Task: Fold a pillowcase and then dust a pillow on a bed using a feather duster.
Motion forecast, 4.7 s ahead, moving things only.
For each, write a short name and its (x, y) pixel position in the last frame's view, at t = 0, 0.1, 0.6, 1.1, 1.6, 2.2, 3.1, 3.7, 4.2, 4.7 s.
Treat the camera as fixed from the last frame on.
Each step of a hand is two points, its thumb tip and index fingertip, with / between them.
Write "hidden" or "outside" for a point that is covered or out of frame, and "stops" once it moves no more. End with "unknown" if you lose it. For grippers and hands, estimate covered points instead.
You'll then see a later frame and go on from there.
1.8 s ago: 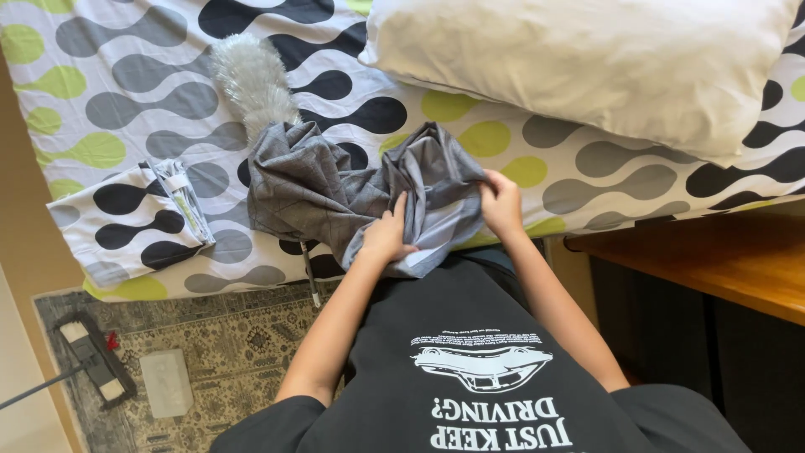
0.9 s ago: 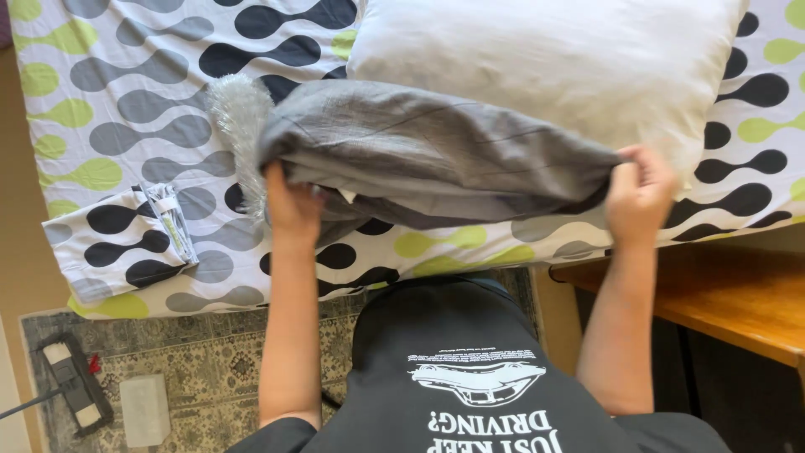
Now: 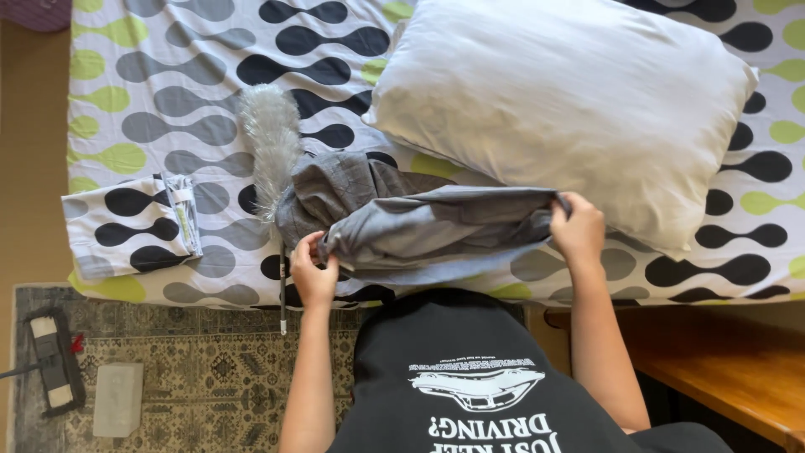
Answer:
grey pillowcase: (415, 224) (406, 217) (397, 241) (387, 215) (272, 84) (347, 193) (367, 193) (334, 192) (324, 195) (357, 208)
left hand: (334, 252)/(320, 233) (314, 266)/(309, 238) (333, 302)/(339, 296) (318, 250)/(324, 221) outside (302, 332)/(299, 320) (292, 320)/(282, 306) (295, 303)/(276, 284) (201, 310)/(197, 279) (268, 350)/(273, 335)
right hand: (550, 205)/(553, 201) (582, 180)/(583, 182) (480, 309)/(497, 283) (468, 153)/(461, 140) (630, 63)/(706, 9) (480, 294)/(467, 273) (490, 230)/(489, 212) (433, 284)/(410, 259) (459, 244)/(456, 229) (478, 257)/(468, 222)

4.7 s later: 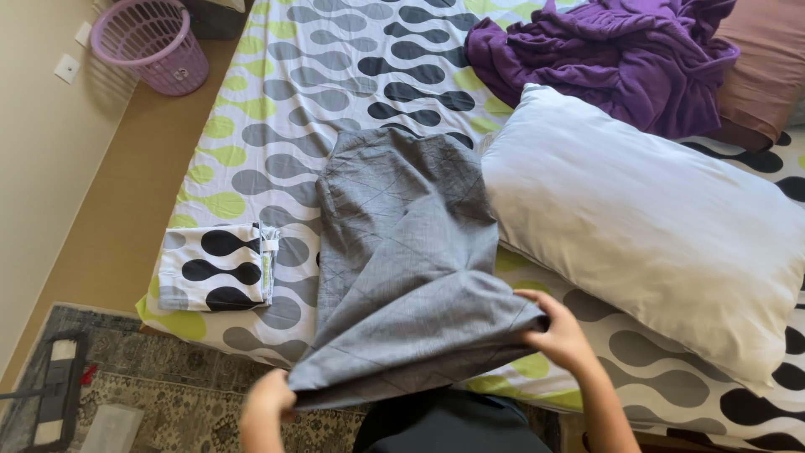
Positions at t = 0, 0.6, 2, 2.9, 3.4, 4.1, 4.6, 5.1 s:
grey pillowcase: (413, 271) (443, 164) (435, 297) (427, 288) (424, 204) (411, 215) (418, 317) (412, 112)
left hand: (289, 398)/(295, 384) (237, 204)/(254, 192) (377, 404)/(378, 402) (393, 385)/(381, 395) (312, 282)/(276, 259) (235, 280)/(224, 262) (369, 407)/(371, 400) (356, 278)/(327, 251)
right hand: (524, 330)/(516, 298) (635, 149)/(663, 131) (533, 380)/(528, 378) (524, 384)/(507, 366) (575, 251)/(601, 212) (603, 239)/(624, 178) (531, 385)/(510, 374) (545, 230)/(568, 189)

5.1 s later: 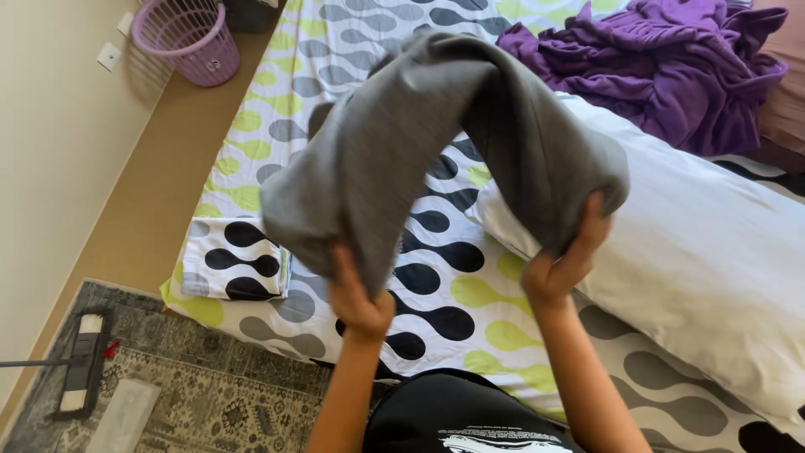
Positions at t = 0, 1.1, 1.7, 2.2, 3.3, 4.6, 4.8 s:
grey pillowcase: (434, 107) (455, 284) (440, 266) (440, 279) (474, 308) (476, 319) (465, 336)
left hand: (364, 278)/(335, 248) (354, 294)/(372, 289) (480, 340)/(481, 361) (503, 402)/(473, 397) (415, 276)/(447, 279) (438, 284)/(456, 282) (413, 291)/(433, 285)
right hand: (567, 240)/(597, 197) (594, 297)/(607, 288) (461, 350)/(461, 337) (481, 295)/(475, 281) (479, 279)/(480, 257) (473, 320)/(465, 306) (468, 320)/(464, 306)

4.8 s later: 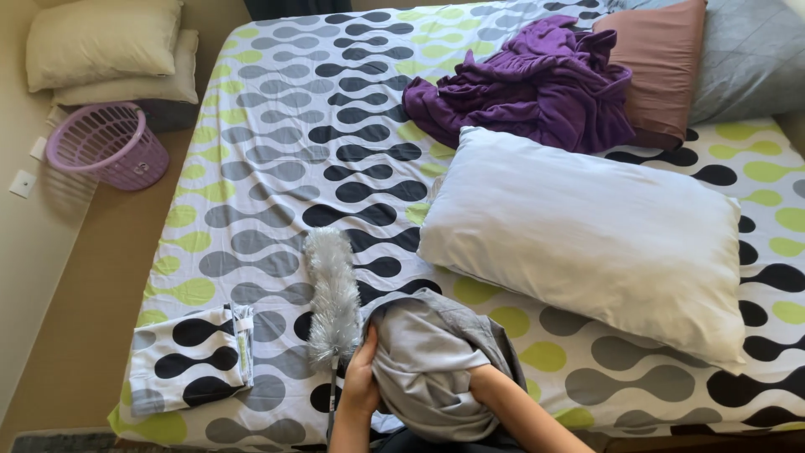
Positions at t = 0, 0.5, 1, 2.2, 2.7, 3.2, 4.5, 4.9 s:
grey pillowcase: (434, 359) (416, 336) (485, 321) (471, 342) (461, 330) (479, 310) (465, 345) (473, 325)
left hand: (370, 328)/(390, 317) (289, 324)/(293, 319) (285, 323)/(286, 314) (434, 354)/(428, 375) (401, 329)/(415, 342) (351, 329)/(369, 326) (420, 332)/(423, 361) (441, 331)/(435, 349)
right hand: (434, 342)/(429, 329) (532, 321)/(514, 312) (687, 270)/(678, 261) (511, 307)/(512, 291) (503, 320)/(495, 293) (580, 290)/(580, 268) (510, 318)/(526, 285) (456, 362)/(447, 337)

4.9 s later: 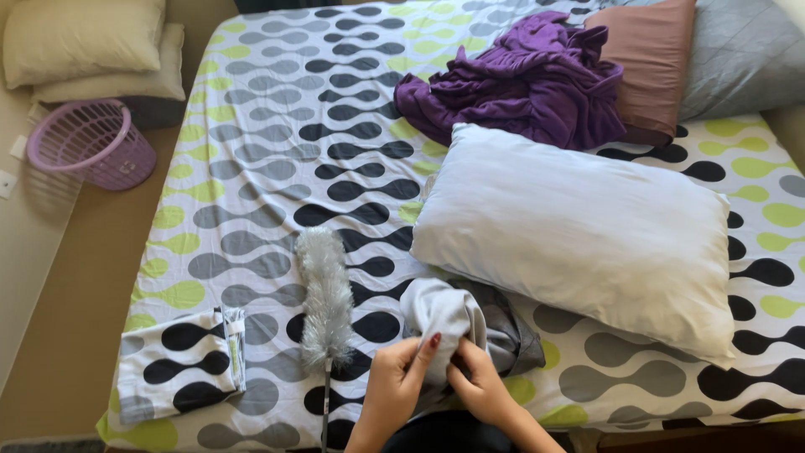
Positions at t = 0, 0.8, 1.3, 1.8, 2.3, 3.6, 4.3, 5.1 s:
grey pillowcase: (463, 327) (453, 344) (430, 352) (431, 344) (448, 336) (517, 343) (466, 352) (496, 321)
left hand: (430, 335)/(425, 353) (396, 326)/(416, 348) (360, 314)/(384, 317) (371, 325)/(356, 309) (425, 342)/(430, 326) (428, 351)/(425, 332) (402, 344)/(420, 337) (326, 301)/(340, 295)
right hand: (448, 365)/(438, 340) (453, 380)/(448, 360) (466, 342)/(455, 335) (468, 335)/(462, 317) (461, 337)/(452, 328) (701, 356)/(679, 347) (599, 358)/(582, 352) (731, 294)/(724, 296)

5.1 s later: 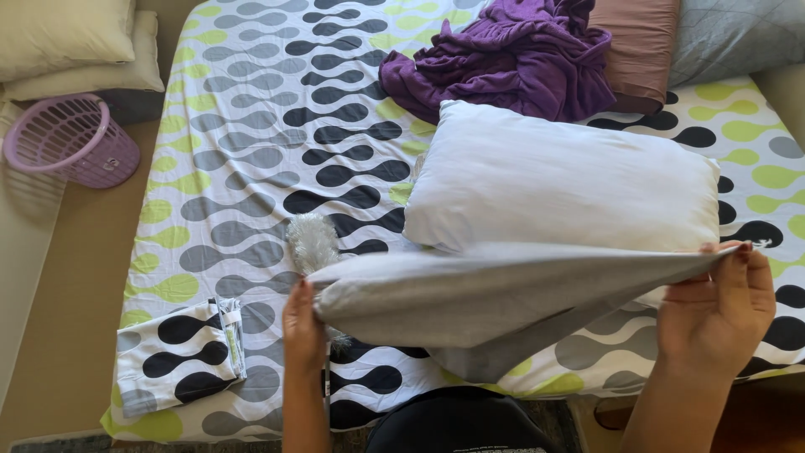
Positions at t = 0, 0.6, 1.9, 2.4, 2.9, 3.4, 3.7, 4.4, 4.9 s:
grey pillowcase: (491, 302) (486, 312) (469, 305) (442, 321) (431, 319) (435, 303) (431, 311) (425, 315) (422, 318)
left hand: (318, 288)/(332, 281) (249, 310)/(281, 305) (323, 297)/(314, 281) (416, 309)/(404, 297) (430, 332)/(419, 312) (410, 315)/(405, 291) (409, 322)/(402, 305) (442, 332)/(446, 322) (450, 348)/(454, 348)
right hand: (728, 267)/(721, 269) (797, 267)/(770, 262) (648, 249)/(647, 243) (464, 316)/(463, 306) (454, 328)/(444, 312) (448, 336)/(451, 327) (443, 349)/(440, 343) (453, 322)/(451, 311) (445, 323)/(451, 306)

